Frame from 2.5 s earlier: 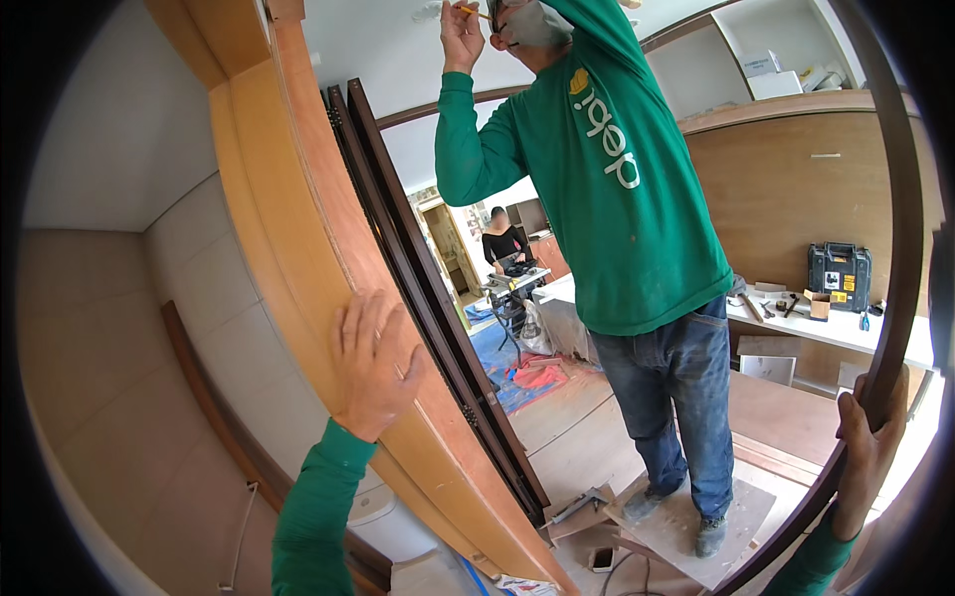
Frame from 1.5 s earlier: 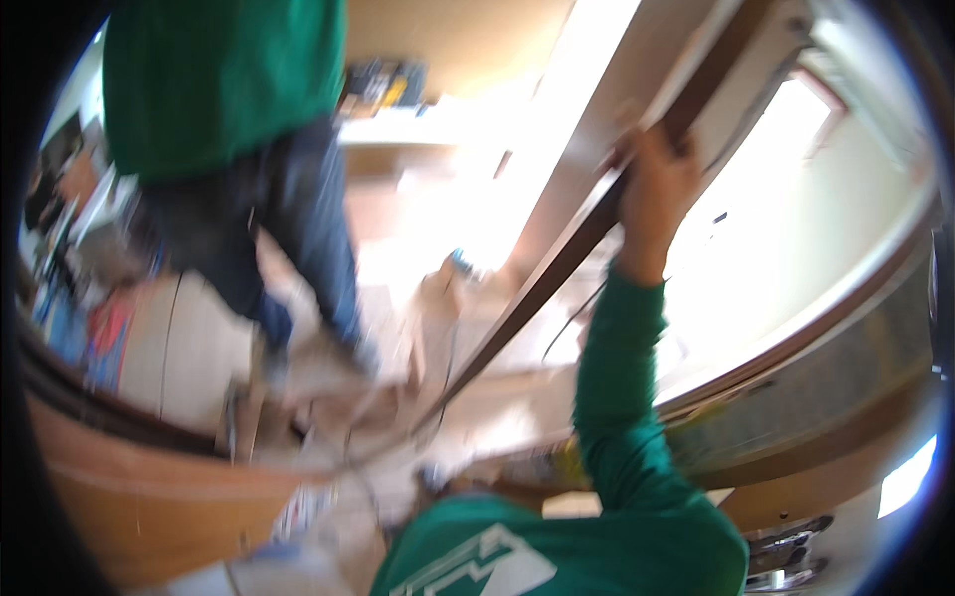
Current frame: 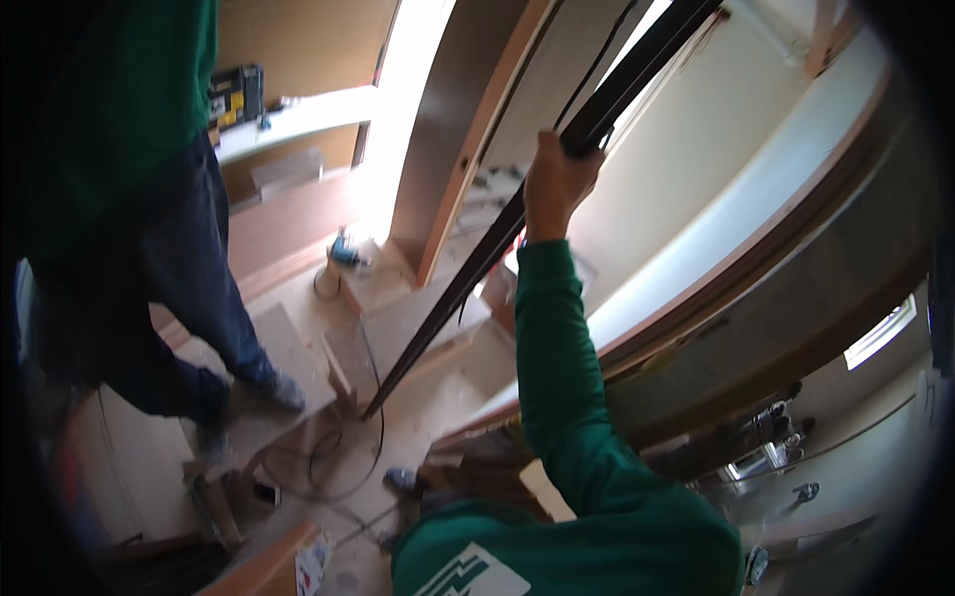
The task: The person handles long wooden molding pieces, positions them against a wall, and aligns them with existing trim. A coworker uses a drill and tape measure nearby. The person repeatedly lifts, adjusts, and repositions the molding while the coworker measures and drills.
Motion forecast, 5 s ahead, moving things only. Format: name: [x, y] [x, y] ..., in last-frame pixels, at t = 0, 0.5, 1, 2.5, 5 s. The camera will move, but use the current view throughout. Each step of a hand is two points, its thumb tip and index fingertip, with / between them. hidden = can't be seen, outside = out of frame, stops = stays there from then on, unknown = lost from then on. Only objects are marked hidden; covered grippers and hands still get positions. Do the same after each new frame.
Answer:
long dark brown wooden molding: [515, 219] [476, 265] [555, 157] [547, 220] [514, 263]
right hand: [546, 130]/[570, 135] [522, 151]/[562, 159] [537, 148]/[573, 159] [557, 185]/[579, 191] [564, 175]/[597, 191]

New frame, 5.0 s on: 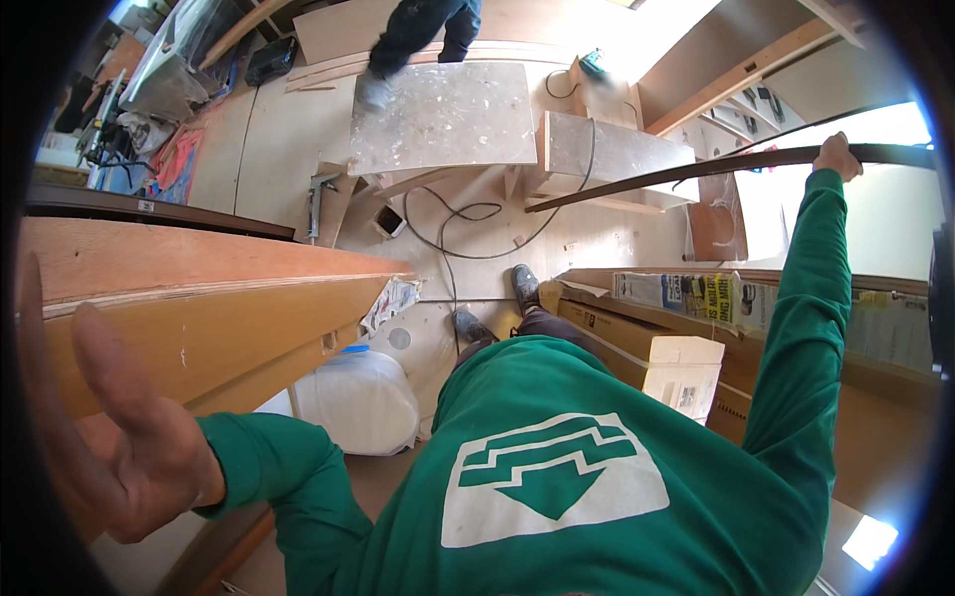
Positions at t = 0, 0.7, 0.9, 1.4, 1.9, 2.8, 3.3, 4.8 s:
long dark brown wooden molding: [761, 159] [747, 139] [749, 137] [736, 144] [744, 145] [768, 145] [764, 146] [779, 127]
right hand: [836, 130]/[849, 165] [820, 102]/[828, 124] [812, 103]/[820, 109] [792, 110]/[791, 107] [800, 113]/[800, 108] [809, 115]/[803, 111] [811, 114]/[802, 108] [800, 104]/[805, 105]

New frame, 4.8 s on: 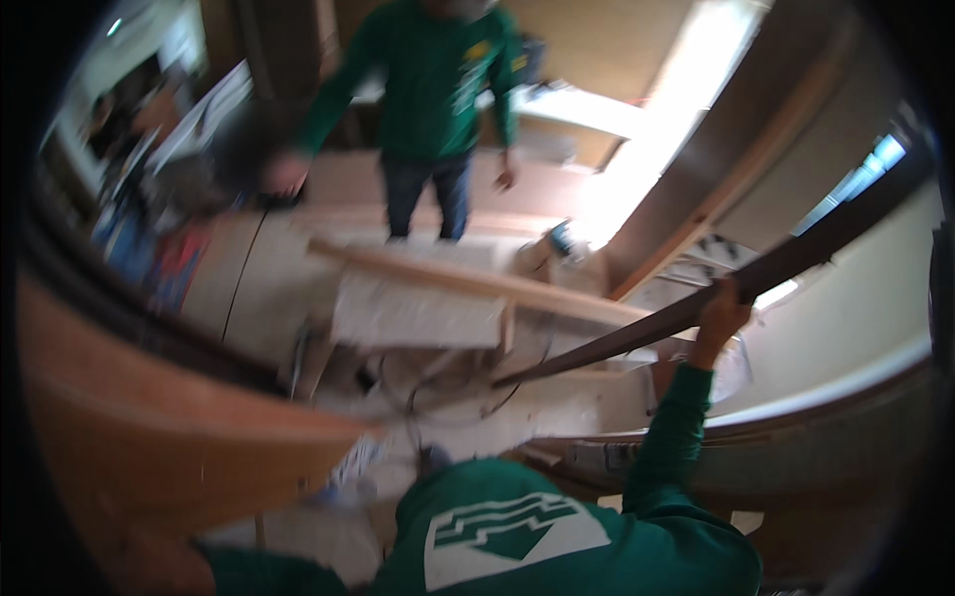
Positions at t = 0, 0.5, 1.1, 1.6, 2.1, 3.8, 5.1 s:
long dark brown wooden molding: [701, 305] [646, 305] [626, 297] [622, 272] [626, 252] hidden [539, 316]
right hand: [720, 278]/[726, 275] [684, 263]/[697, 244] [664, 250]/[676, 239] [648, 232]/[655, 213] [641, 220]/[644, 201] unknown

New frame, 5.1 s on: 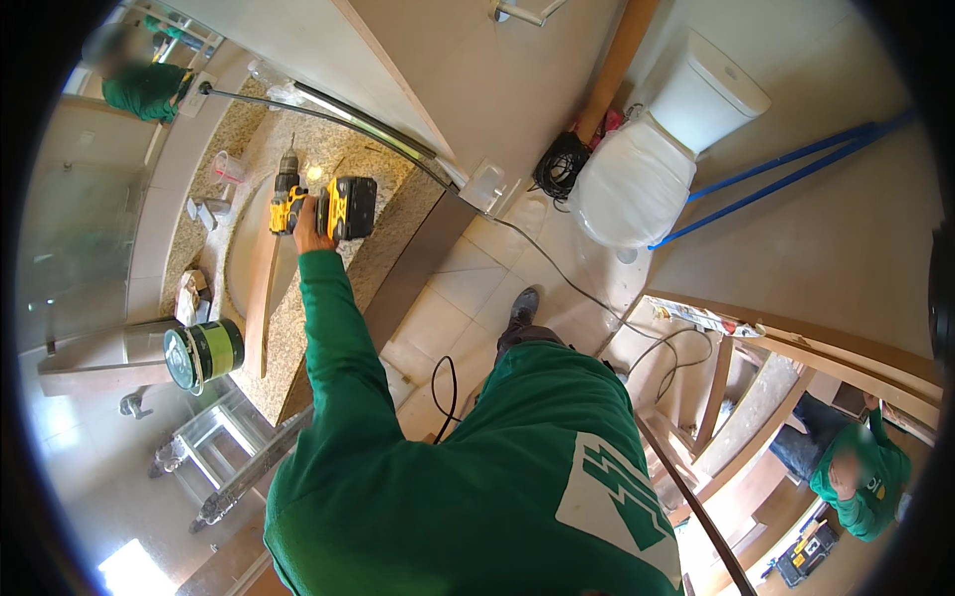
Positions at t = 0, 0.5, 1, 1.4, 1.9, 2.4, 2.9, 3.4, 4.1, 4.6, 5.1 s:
long dark brown wooden molding: [701, 514] [734, 553] [746, 566] [759, 587] [772, 580] [784, 567] [808, 556] [849, 504] [852, 506] [855, 491] [856, 476]
yellow and black cordless drill: [316, 209] [430, 278] [715, 363] [760, 411] [802, 402] [839, 413] [845, 377] stops
left hand: [311, 198]/[317, 199] [440, 285]/[432, 268] [731, 400]/[745, 390] [778, 457]/[792, 441] [808, 465]/[820, 447] [827, 469]/[839, 454] [774, 552]/[799, 532] [769, 519]/[793, 504] [778, 523]/[784, 506] [788, 510]/[787, 496] [791, 493]/[785, 483]
right hand: outside outside outside outside [784, 587]/[785, 590] [797, 582]/[795, 584] [820, 546]/[821, 553] [814, 547]/[829, 546] [815, 537]/[828, 532] [820, 530]/[832, 525] [823, 524]/[836, 518]

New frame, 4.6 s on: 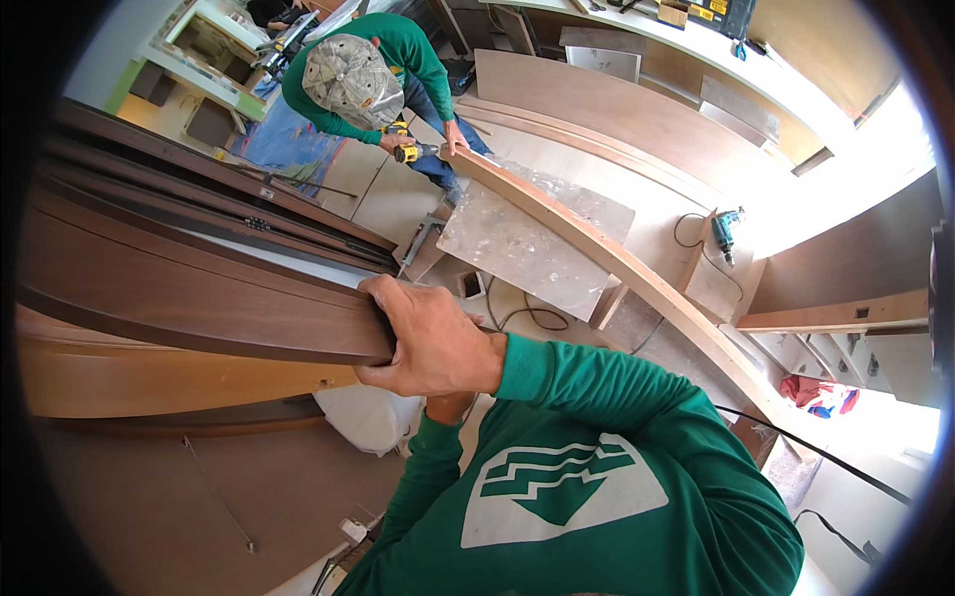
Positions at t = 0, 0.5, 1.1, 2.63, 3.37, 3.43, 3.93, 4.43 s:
long dark brown wooden molding: [298, 320] [299, 324] [298, 311] [288, 332] [388, 393] [384, 394] [409, 368] [411, 325]
left hand: [454, 337]/[465, 313] [433, 339]/[456, 315] [444, 341]/[455, 313] [431, 358]/[451, 320] [404, 381]/[395, 363] [400, 385]/[390, 367] [382, 372]/[357, 360] [377, 339]/[353, 317]
right hand: [368, 362]/[372, 295] [358, 364]/[360, 293] [357, 351]/[360, 287] [349, 375]/[349, 307] [587, 265]/[607, 250] [585, 260]/[602, 246] [566, 233]/[569, 217] [568, 236]/[572, 219]

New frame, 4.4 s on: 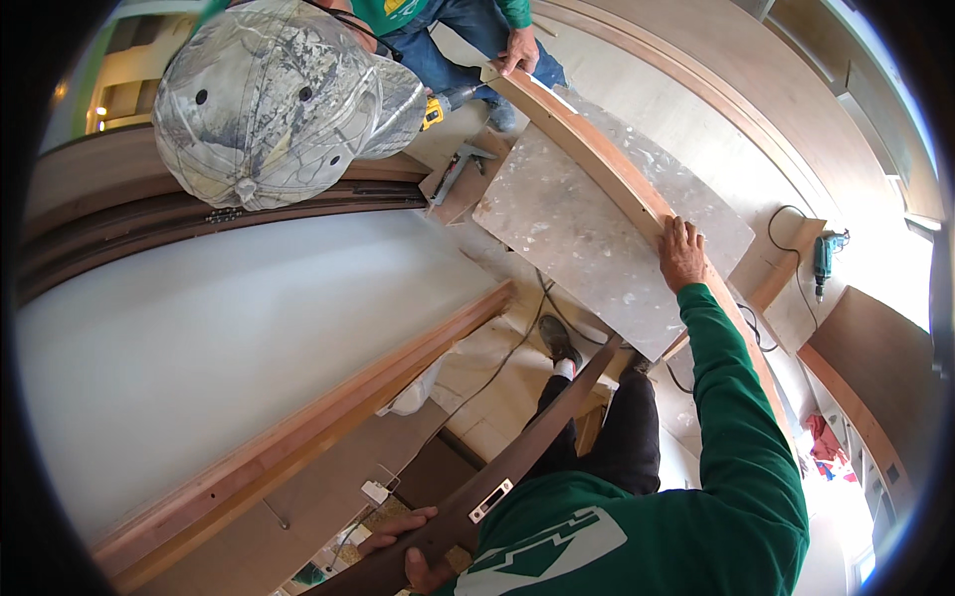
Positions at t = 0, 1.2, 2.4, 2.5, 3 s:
long dark brown wooden molding: [448, 524] [449, 523] [447, 525] [449, 524] [436, 546]
left hand: [410, 554]/[376, 528] [414, 550]/[373, 526] [442, 545]/[417, 551] [426, 547]/[389, 540] [434, 551]/[402, 529]

